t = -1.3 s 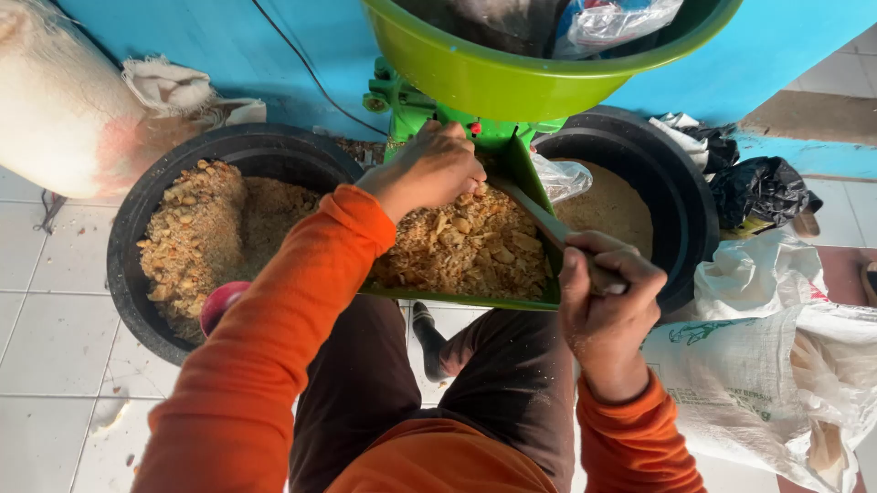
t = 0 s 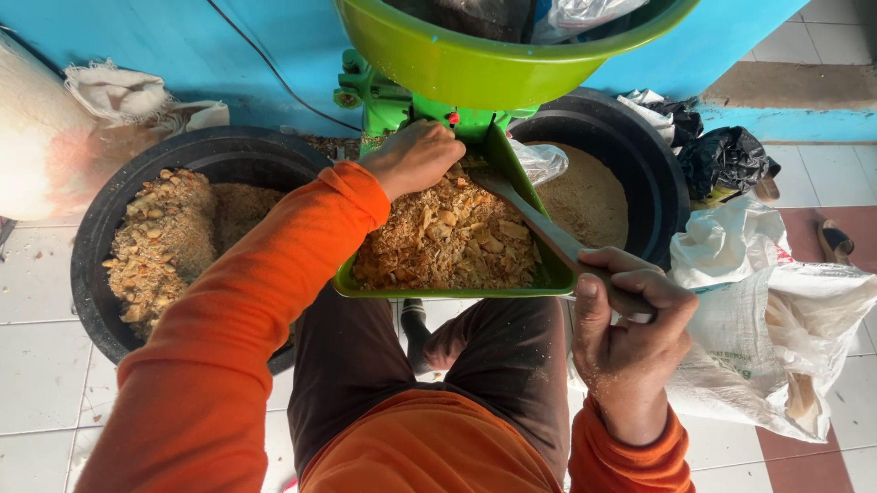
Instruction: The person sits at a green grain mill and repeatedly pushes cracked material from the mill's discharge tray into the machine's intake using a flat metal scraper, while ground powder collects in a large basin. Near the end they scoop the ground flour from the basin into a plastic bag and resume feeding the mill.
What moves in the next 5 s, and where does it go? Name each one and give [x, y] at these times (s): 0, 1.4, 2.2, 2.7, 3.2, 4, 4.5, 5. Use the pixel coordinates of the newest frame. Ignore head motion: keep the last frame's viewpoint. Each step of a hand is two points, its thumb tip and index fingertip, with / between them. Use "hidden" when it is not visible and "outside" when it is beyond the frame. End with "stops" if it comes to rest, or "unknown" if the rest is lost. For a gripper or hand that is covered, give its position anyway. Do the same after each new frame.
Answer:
long flat wooden spatula: [551, 233] [501, 271] [418, 275] hidden hidden [474, 189] stops
left hand: [447, 149]/[440, 161] [443, 190]/[435, 164] [455, 197]/[444, 196] [513, 160]/[512, 154] [504, 153]/[508, 133] [577, 123]/[594, 120] [249, 285]/[235, 274] outside
right hand: [587, 277]/[633, 283] [548, 228]/[577, 225] [581, 225]/[610, 224] unknown

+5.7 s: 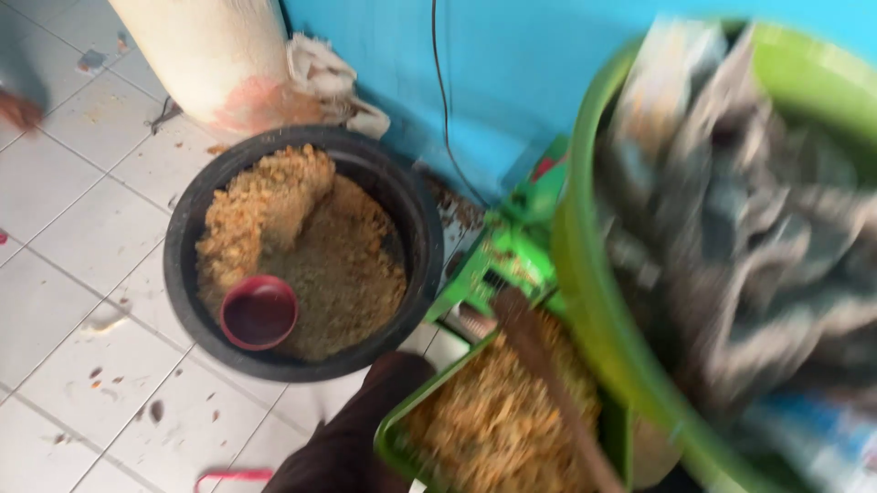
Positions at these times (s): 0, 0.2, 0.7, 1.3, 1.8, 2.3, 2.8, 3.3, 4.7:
long flat wooden spatula: [559, 397] [559, 397] [559, 397] [624, 456] [581, 458] [590, 465] [588, 438] outside outside
left hand: [415, 384]/[417, 378] [406, 388]/[407, 383] [310, 339]/[310, 329] [498, 329]/[499, 295] [491, 317]/[507, 301] [490, 318]/[505, 313] [484, 299]/[496, 294] [506, 275]/[521, 270] [497, 315]/[498, 309]
right hand: [567, 363]/[580, 355] [562, 351]/[574, 344] outside/[621, 487] outside [588, 447]/[627, 463] [616, 450]/[650, 469] [594, 424]/[624, 437] outside outside

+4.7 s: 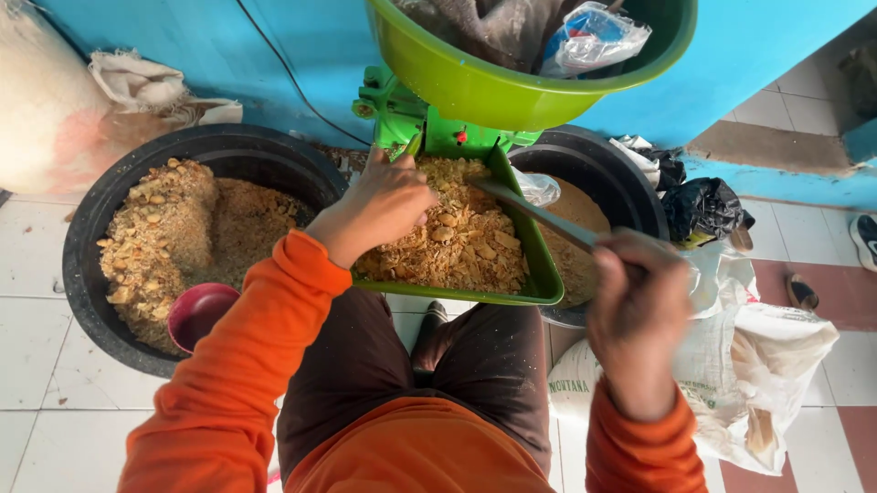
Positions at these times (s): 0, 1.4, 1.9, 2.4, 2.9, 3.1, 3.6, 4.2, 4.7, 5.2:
long flat wooden spatula: [551, 220] [529, 220] [518, 206] [532, 220] [512, 211] [527, 213] [507, 212] [529, 205] [501, 213] [553, 222]
left hand: [420, 217]/[419, 212] [417, 189]/[422, 183] [436, 226]/[424, 211] [447, 233]/[435, 231] [448, 232]/[431, 230] [448, 231]/[430, 230] [446, 231]/[430, 230] [450, 233]/[432, 240] [452, 233]/[437, 238] [453, 239]/[448, 225]
right hand: [600, 248]/[626, 250] [560, 245]/[587, 249] [532, 237]/[554, 234] [561, 245]/[578, 246] [539, 248]/[550, 247] [572, 241]/[586, 243] [518, 243]/[534, 241] [560, 238]/[574, 237] [535, 262]/[542, 258] [598, 252]/[609, 248]

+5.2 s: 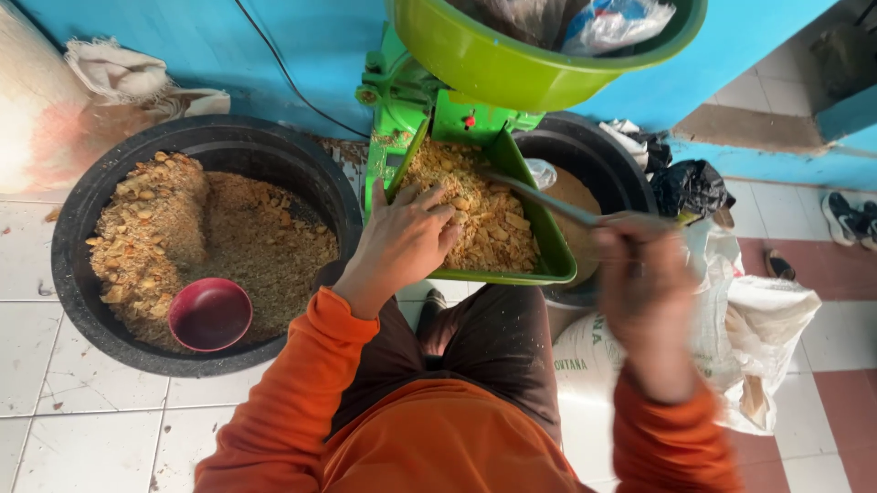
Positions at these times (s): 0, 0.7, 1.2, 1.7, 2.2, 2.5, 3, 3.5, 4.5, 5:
long flat wooden spatula: [555, 204] [528, 213] [511, 201] [503, 195] [495, 194] [493, 193] [503, 196] [498, 198] [525, 209] [516, 208]
left hand: [454, 226]/[448, 212] [452, 231]/[454, 218] [451, 218]/[438, 213] [453, 216]/[436, 215] [450, 218]/[433, 218] [446, 218]/[427, 226] [446, 216]/[422, 233] [447, 215]/[425, 232] [444, 227]/[446, 218] [417, 160]/[421, 155]
right hand: [602, 232]/[613, 227] [545, 244]/[555, 241] [529, 244]/[538, 240] [510, 232]/[520, 226] [496, 232]/[505, 222] [495, 230]/[499, 218] [527, 237]/[526, 231] [524, 241]/[523, 233] [550, 253]/[551, 243] [534, 252]/[537, 242]

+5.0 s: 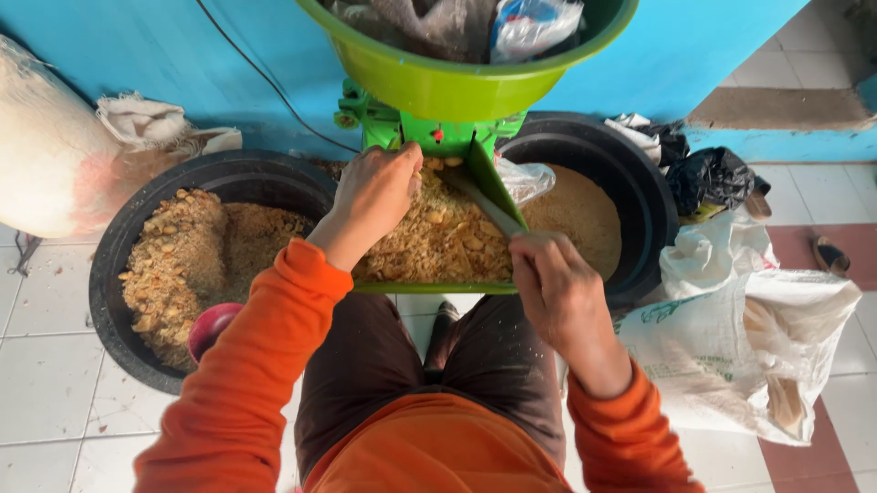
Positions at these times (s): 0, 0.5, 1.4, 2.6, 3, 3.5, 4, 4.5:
long flat wooden spatula: [499, 216] [503, 222] [515, 233] [546, 229] [549, 229] [502, 215] [491, 221] [523, 233]
left hand: [411, 175]/[415, 171] [418, 159]/[414, 167] [424, 170]/[418, 172] [433, 239]/[427, 217] [440, 226]/[449, 219] [422, 216]/[428, 215] [415, 215]/[416, 211] [430, 179]/[429, 180]
right hand: [521, 259]/[522, 248] [520, 256]/[522, 249] [554, 284]/[558, 276] [601, 266]/[604, 253] [588, 260]/[587, 243] [520, 251]/[520, 243] [507, 262]/[506, 250] [556, 284]/[555, 270]

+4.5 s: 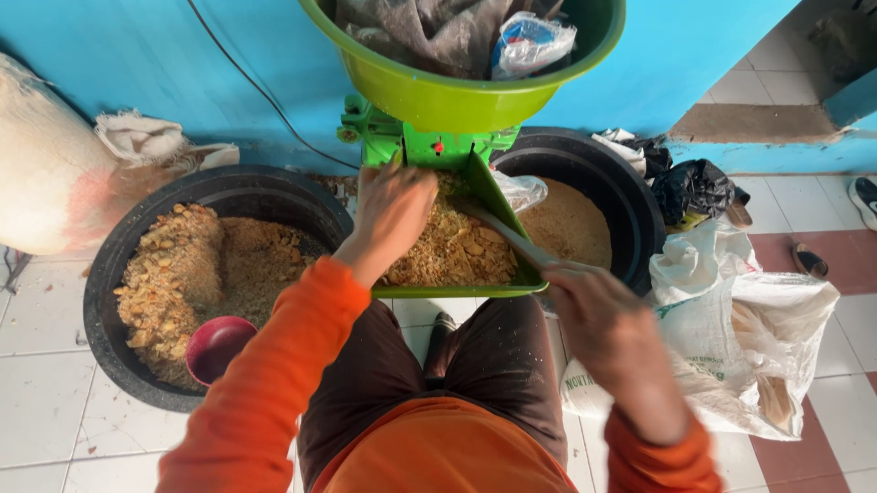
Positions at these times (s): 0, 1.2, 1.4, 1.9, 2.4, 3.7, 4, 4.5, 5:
long flat wooden spatula: [519, 241] [496, 216] [502, 224] [523, 238] [493, 210] [515, 228] [514, 237] [520, 249] [521, 246]
left hand: [426, 191]/[426, 192] [421, 237]/[417, 222] [419, 237]/[418, 227] [420, 240]/[420, 235] [423, 240]/[422, 235] [422, 212]/[422, 215] [428, 183]/[426, 188] [418, 169]/[412, 183] [423, 180]/[436, 174]
right hand: [552, 289]/[551, 276] [512, 252]/[505, 238] [531, 263]/[523, 249] [560, 277]/[551, 259] [509, 245]/[501, 225] [549, 267]/[547, 251] [542, 278]/[542, 261] [546, 297]/[550, 280] [551, 291]/[555, 275]

